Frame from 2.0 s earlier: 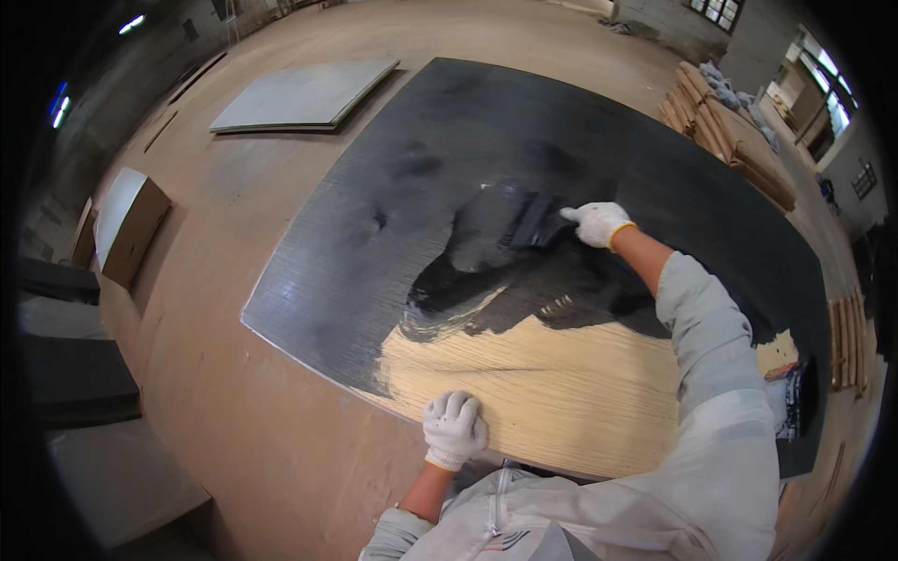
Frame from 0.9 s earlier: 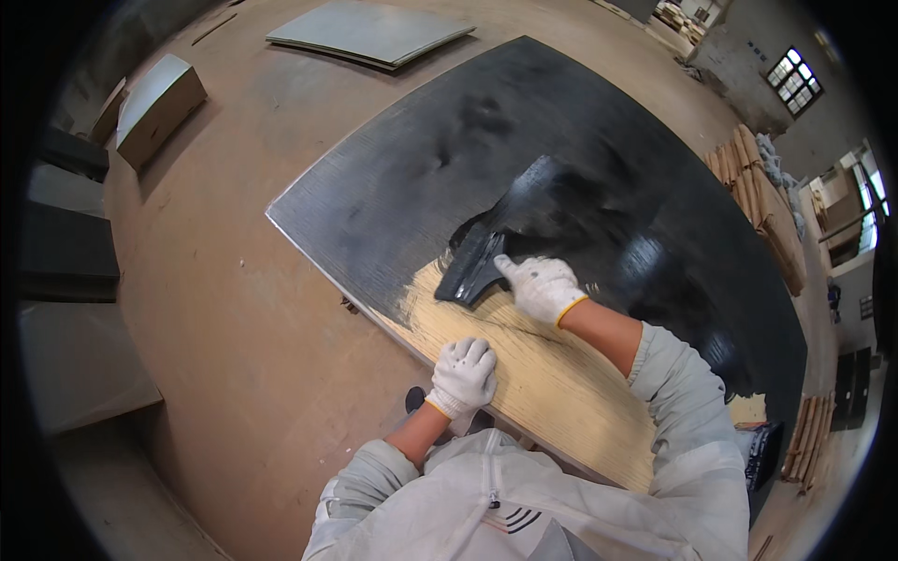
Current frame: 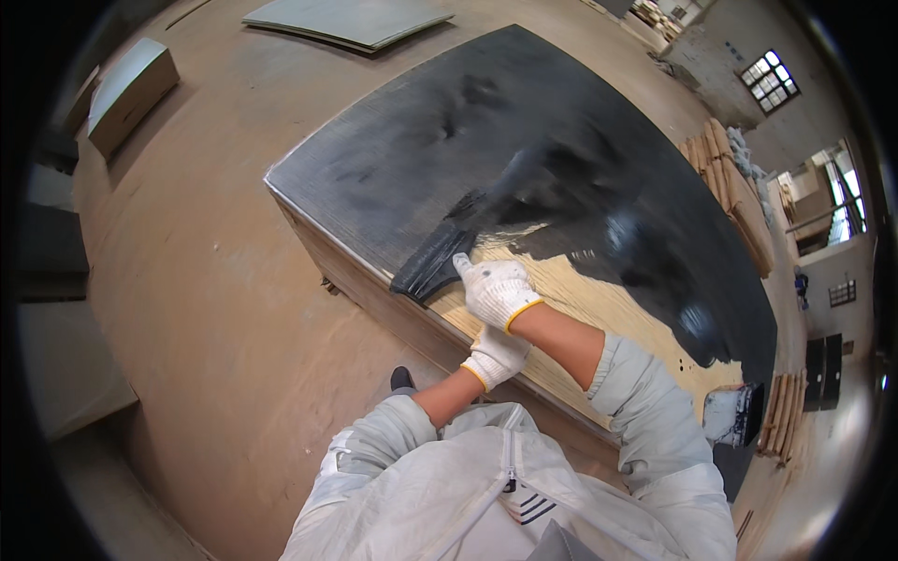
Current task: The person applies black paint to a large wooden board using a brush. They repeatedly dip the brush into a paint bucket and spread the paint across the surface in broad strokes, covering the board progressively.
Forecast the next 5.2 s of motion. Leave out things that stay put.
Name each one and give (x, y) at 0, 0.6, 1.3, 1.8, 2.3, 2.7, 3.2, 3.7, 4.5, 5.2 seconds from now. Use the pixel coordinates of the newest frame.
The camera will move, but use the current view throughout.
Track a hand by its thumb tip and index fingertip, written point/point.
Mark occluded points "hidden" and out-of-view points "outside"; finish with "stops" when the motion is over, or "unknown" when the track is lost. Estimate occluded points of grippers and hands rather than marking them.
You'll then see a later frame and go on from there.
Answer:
wide black paint brush: (434, 265) (460, 267) (507, 277) (499, 259) (593, 270) (541, 276) (689, 334) (586, 253) (548, 273) (466, 257)
left hand: (529, 338)/(529, 324) (525, 359)/(533, 342) (527, 361)/(532, 350) (527, 362)/(532, 351) (524, 359)/(529, 350) (529, 362)/(538, 351) (540, 371)/(550, 360) (528, 368)/(537, 358) (528, 369)/(539, 352) (510, 395)/(520, 361)
right hand: (475, 271)/(478, 260) (495, 286)/(493, 263) (526, 317)/(533, 285) (551, 282)/(544, 263) (606, 290)/(605, 288) (573, 290)/(570, 286) (699, 353)/(697, 349) (606, 274)/(599, 265) (577, 292)/(572, 278) (503, 250)/(496, 241)

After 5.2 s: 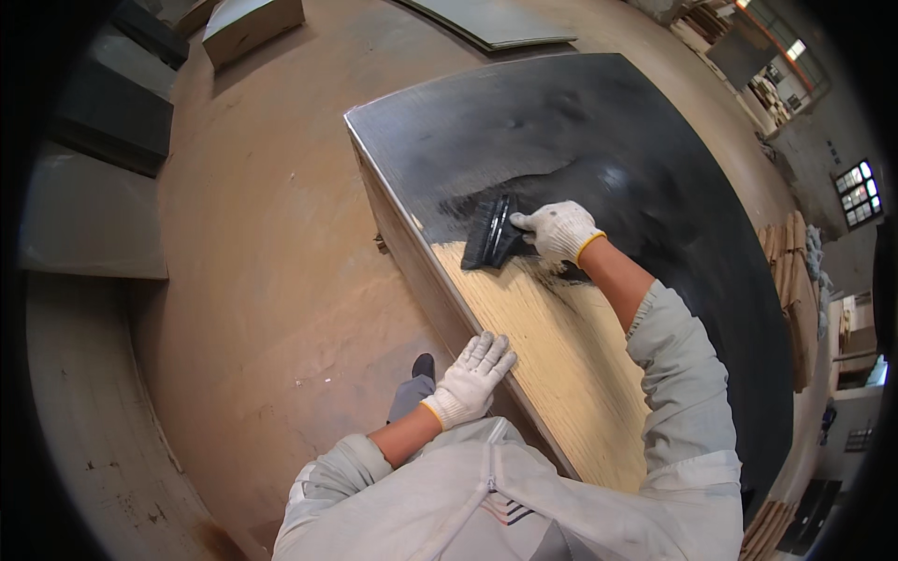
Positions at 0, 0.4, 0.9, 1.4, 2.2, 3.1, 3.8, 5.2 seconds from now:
wide black paint brush: (494, 234) (481, 248) (453, 231) (466, 253) (512, 261) (506, 320) (535, 296) (513, 286)
left hand: (489, 386)/(511, 354) (442, 384)/(452, 362) (363, 450)/(363, 446) (372, 464)/(372, 462) (375, 458)/(375, 455) (385, 463)/(386, 461) (382, 471)/(384, 469) (369, 491)/(368, 488)
right hand: (530, 238)/(528, 231) (520, 234)/(494, 228) (495, 217)/(471, 214) (498, 229)/(477, 232) (554, 248)/(530, 241) (553, 300)/(525, 299) (575, 281)/(551, 276) (541, 270)/(536, 261)

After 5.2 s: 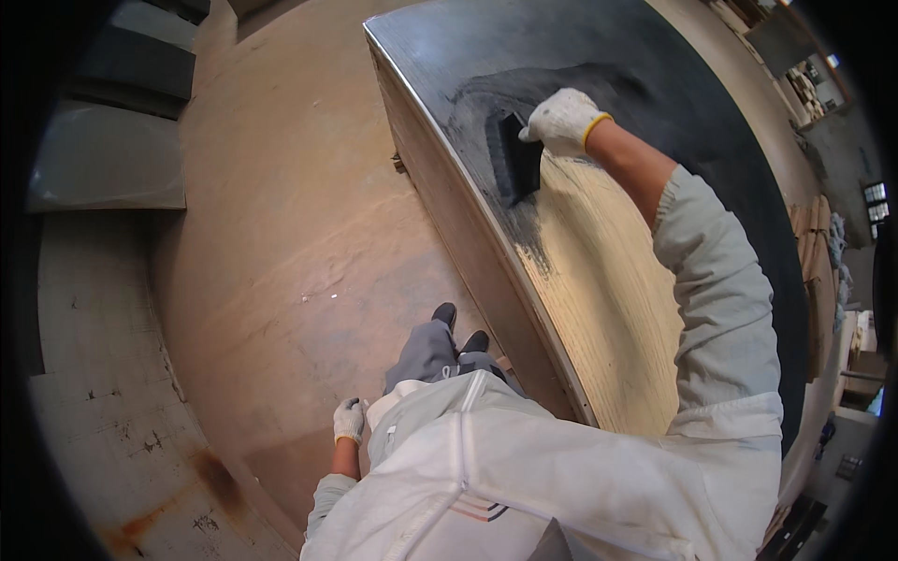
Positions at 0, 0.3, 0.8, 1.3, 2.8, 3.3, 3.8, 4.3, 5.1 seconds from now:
wide black paint brush: (514, 156) (566, 259) (656, 375) (739, 525) hidden (701, 554) (729, 557) (669, 430) (630, 429)
paint-stained white bucket: hidden (711, 464) (711, 464) (711, 464) (717, 496) (699, 539) (698, 547) stops
left hand: (358, 401)/(357, 400) (371, 393)/(368, 391) (394, 287)/(396, 287) (503, 400)/(509, 398) (734, 494)/(730, 488) (709, 542)/(705, 535) (670, 520)/(667, 515) (457, 354)/(462, 354) (346, 363)/(347, 366)
right hand: (541, 139)/(538, 135) (605, 252)/(593, 247) (626, 431)/(659, 405) (707, 554)/(728, 545) (725, 516)/(728, 508) outside outside (652, 457)/(667, 446) (606, 452)/(621, 443)

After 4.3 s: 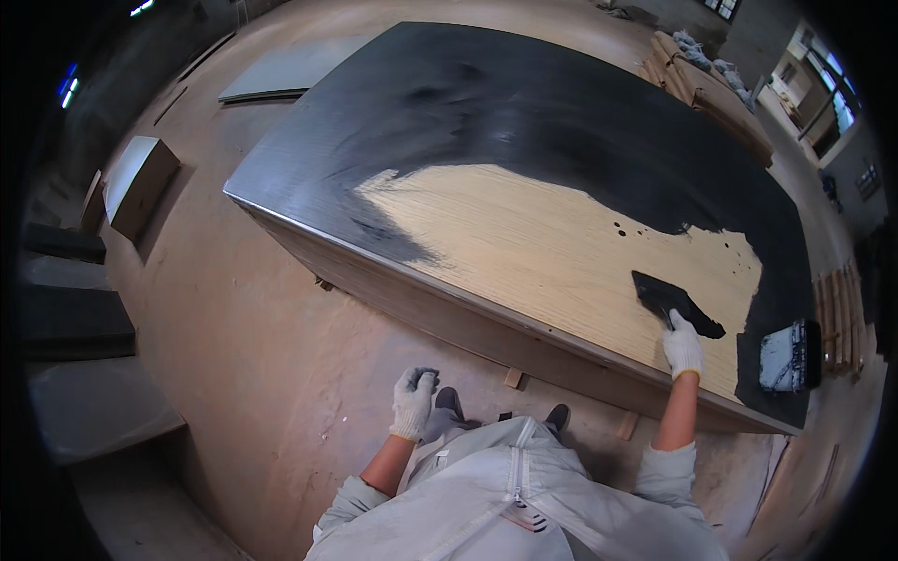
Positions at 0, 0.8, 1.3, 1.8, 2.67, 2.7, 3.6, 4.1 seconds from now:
wide black paint brush: (661, 297) (614, 320) (565, 240) (676, 349) (720, 386) (718, 384) (697, 384) (663, 245)
left hand: (432, 374)/(437, 373) (378, 456)/(380, 458) (353, 371)/(356, 372) (371, 419)/(369, 418) (403, 419)/(401, 419) (402, 415)/(400, 415) (390, 423)/(390, 424) (411, 384)/(412, 386)
right hand: (668, 329)/(674, 311) (610, 354)/(620, 338) (574, 273)/(578, 263) (677, 381)/(685, 369) (711, 417)/(720, 404) (706, 417)/(716, 403) (697, 417)/(702, 402) (682, 275)/(675, 269)

